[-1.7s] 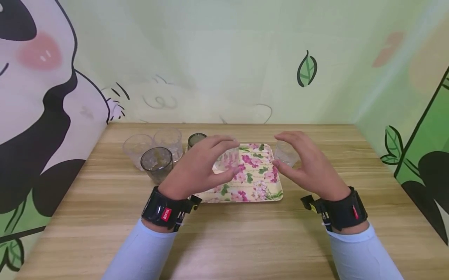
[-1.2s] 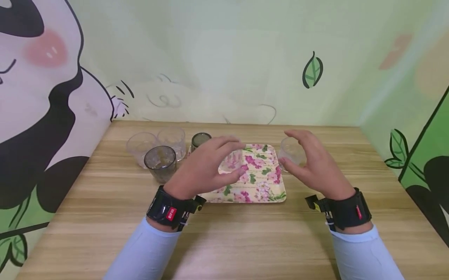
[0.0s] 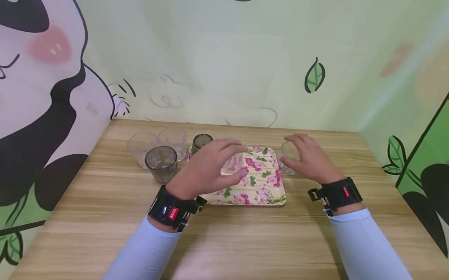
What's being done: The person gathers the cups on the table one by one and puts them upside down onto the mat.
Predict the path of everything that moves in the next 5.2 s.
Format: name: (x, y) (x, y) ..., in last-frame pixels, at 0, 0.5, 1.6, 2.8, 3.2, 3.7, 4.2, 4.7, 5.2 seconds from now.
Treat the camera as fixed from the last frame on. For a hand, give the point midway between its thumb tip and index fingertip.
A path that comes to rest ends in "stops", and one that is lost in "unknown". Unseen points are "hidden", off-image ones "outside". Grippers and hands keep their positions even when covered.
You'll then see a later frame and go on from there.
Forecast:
clear faceted glass cup: (289, 159) (289, 159) (289, 159) (295, 159) (297, 155) (294, 149) (286, 149) (278, 156) (271, 161)
right hand: (275, 147) (276, 145) (278, 147) (287, 153) (290, 147) (289, 146) (285, 149) (278, 155) (273, 161)

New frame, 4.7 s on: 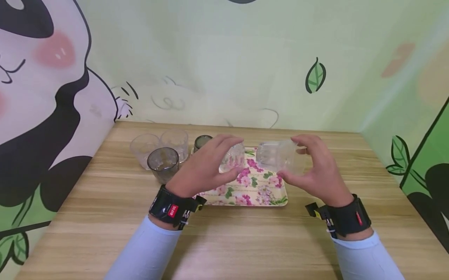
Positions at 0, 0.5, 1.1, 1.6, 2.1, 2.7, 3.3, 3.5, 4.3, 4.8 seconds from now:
clear faceted glass cup: (276, 156) (270, 162) (265, 166) (263, 169) (262, 168) (261, 164) (256, 165) (254, 166) (252, 168) (256, 162)
left hand: (238, 153) (242, 157) (247, 163) (251, 166) (249, 166) (247, 164) (246, 163) (246, 161) (250, 163) (255, 159)
right hand: (279, 156) (273, 161) (267, 164) (265, 166) (264, 165) (271, 161) (269, 162) (269, 163) (271, 159) (273, 156)

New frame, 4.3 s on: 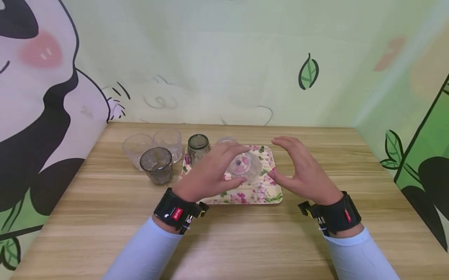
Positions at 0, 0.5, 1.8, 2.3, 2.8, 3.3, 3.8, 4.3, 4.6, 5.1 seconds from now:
clear faceted glass cup: (245, 166) (249, 161) (252, 157) stops
left hand: (243, 162) (248, 157) (252, 153) (254, 152) (255, 153) (254, 153) (255, 152) (256, 152) (255, 152) (253, 148)

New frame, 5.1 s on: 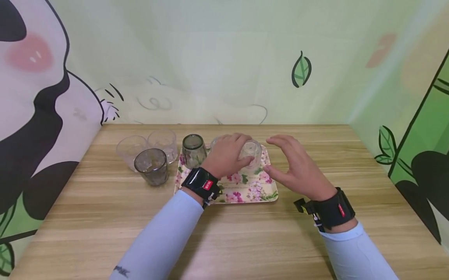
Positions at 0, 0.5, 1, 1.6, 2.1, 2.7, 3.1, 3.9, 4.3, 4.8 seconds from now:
left hand: (248, 147) (242, 145) (241, 148) (238, 151) (235, 152) (235, 153) (234, 154) (221, 148) (209, 147) (191, 151)

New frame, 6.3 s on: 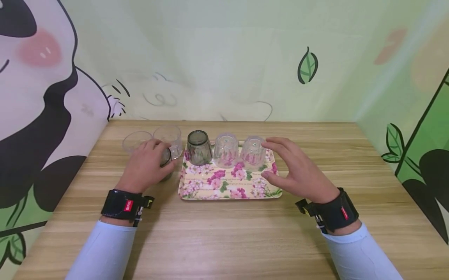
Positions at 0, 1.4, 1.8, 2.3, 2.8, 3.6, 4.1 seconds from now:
smoky gray glass cup: (163, 163) (163, 164) (167, 158) (181, 153) (200, 151) (215, 155) (224, 163)
left hand: (175, 153) (173, 159) (176, 153) (185, 147) (198, 144) (213, 150) (221, 156)

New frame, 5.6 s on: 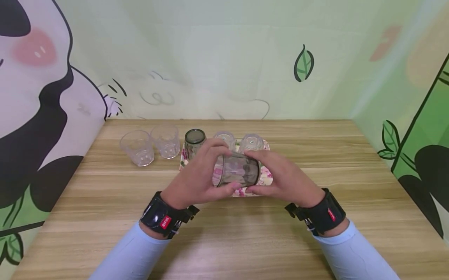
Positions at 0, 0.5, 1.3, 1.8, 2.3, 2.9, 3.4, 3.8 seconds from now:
smoky gray glass cup: (237, 170) (238, 170) (250, 162) (258, 164) (258, 165) (255, 170) (255, 174) (255, 174)
right hand: (242, 170) (243, 169) (254, 157) (257, 154) (254, 154) (249, 158) (248, 160) (248, 162)

